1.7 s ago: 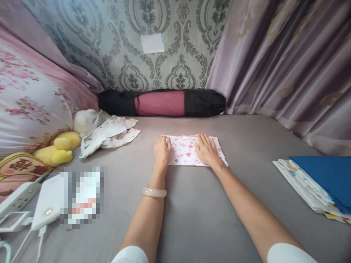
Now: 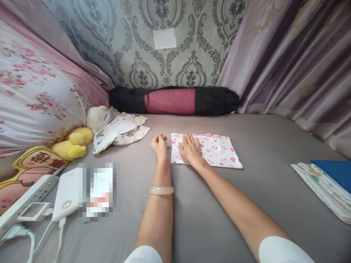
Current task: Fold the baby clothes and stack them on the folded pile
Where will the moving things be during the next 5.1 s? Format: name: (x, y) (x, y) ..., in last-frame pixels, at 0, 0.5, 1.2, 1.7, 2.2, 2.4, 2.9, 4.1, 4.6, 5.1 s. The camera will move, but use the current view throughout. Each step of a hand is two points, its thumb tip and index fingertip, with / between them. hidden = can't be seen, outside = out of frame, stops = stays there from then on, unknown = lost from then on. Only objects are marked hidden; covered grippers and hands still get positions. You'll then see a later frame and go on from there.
pink patterned baby garment: (205, 150) (205, 150) (205, 150) (205, 150) (205, 150) (205, 150) (205, 150) (203, 152) (204, 149) (210, 141)
left hand: (160, 137)/(162, 135) (159, 137)/(160, 135) (188, 144)/(190, 137) (192, 144)/(190, 138) (193, 144)/(189, 138) (192, 145)/(188, 139) (188, 143)/(184, 137) (183, 140)/(183, 138) (183, 138)/(184, 135) (185, 127)/(185, 124)
right hand: (180, 143)/(183, 136) (171, 144)/(173, 136) (193, 146)/(192, 138) (200, 146)/(200, 138) (208, 144)/(210, 136) (212, 145)/(214, 137) (219, 143)/(224, 137) (223, 142)/(221, 139) (226, 137)/(224, 134) (242, 129)/(238, 125)

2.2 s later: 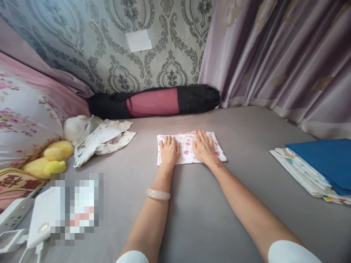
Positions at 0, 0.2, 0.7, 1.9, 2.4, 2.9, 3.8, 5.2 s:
pink patterned baby garment: (190, 148) (190, 148) (190, 148) (190, 150) (189, 147) (191, 139) (196, 158) (192, 159)
left hand: (179, 144)/(175, 138) (178, 144)/(174, 139) (174, 143)/(170, 137) (169, 140)/(170, 138) (169, 138)/(169, 136) (166, 128)/(166, 125) (163, 167)/(172, 163) (192, 151)/(190, 144)
right hand: (194, 142)/(195, 134) (197, 142)/(199, 134) (204, 139)/(208, 133) (209, 137)/(207, 134) (210, 133)/(208, 130) (221, 123)/(217, 120) (232, 165)/(219, 161) (196, 154)/(192, 145)

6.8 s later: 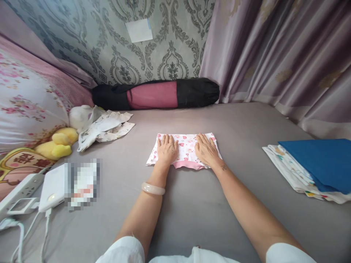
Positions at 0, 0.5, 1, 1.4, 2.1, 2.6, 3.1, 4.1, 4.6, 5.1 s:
left hand: (176, 141)/(171, 135) (172, 141)/(167, 136) (167, 139)/(162, 135) (169, 139)/(163, 134) (177, 139)/(175, 134) (151, 133)/(156, 133) (142, 135)/(147, 134) (136, 137)/(138, 135) (134, 138)/(136, 135) (133, 136)/(136, 134)
right hand: (198, 143)/(198, 135) (202, 142)/(203, 135) (208, 140)/(210, 134) (206, 141)/(209, 133) (187, 149)/(190, 139) (181, 146)/(184, 137) (175, 144)/(180, 136) (163, 143)/(168, 136) (157, 143)/(161, 135) (152, 143)/(155, 135)

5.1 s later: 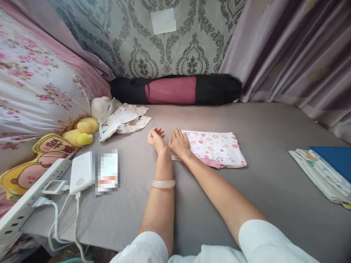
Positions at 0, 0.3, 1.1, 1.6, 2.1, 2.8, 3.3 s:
left hand: (154, 131)/(156, 129) (169, 127)/(172, 127) (189, 135)/(191, 134) stops
right hand: (171, 138)/(173, 131) (185, 136)/(187, 129) (200, 141)/(202, 134) (207, 142)/(208, 134) (213, 141)/(215, 134) (225, 141)/(228, 135) (213, 149)/(215, 139)

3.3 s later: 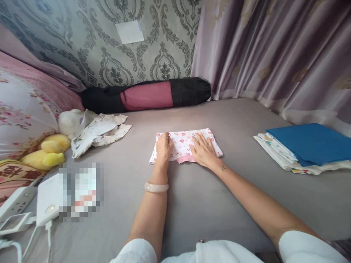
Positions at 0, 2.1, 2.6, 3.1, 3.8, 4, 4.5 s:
pink patterned baby garment: (185, 146) (215, 140) (297, 133) (338, 132) (326, 142) (321, 144) (299, 144)
right hand: (193, 145)/(194, 136) (244, 135)/(246, 136) (322, 121)/(327, 128) outside outside outside (338, 137)/(332, 136)

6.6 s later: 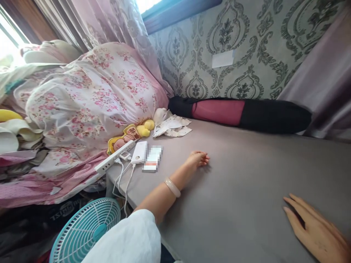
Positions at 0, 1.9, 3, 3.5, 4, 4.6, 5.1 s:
white baby cardigan: (167, 126) (167, 122) (273, 227) outside outside (283, 231) (270, 178)
left hand: (208, 154)/(206, 154) (160, 117)/(159, 117) (324, 94)/(313, 92) (340, 191)/(316, 177) (255, 182)/(249, 187) (240, 174)/(233, 171) (237, 120)/(232, 121)
right hand: (287, 211)/(287, 185) (282, 210)/(280, 197) outside/(336, 142) (344, 204)/(304, 172) outside/(334, 191) outside outside/(338, 145)

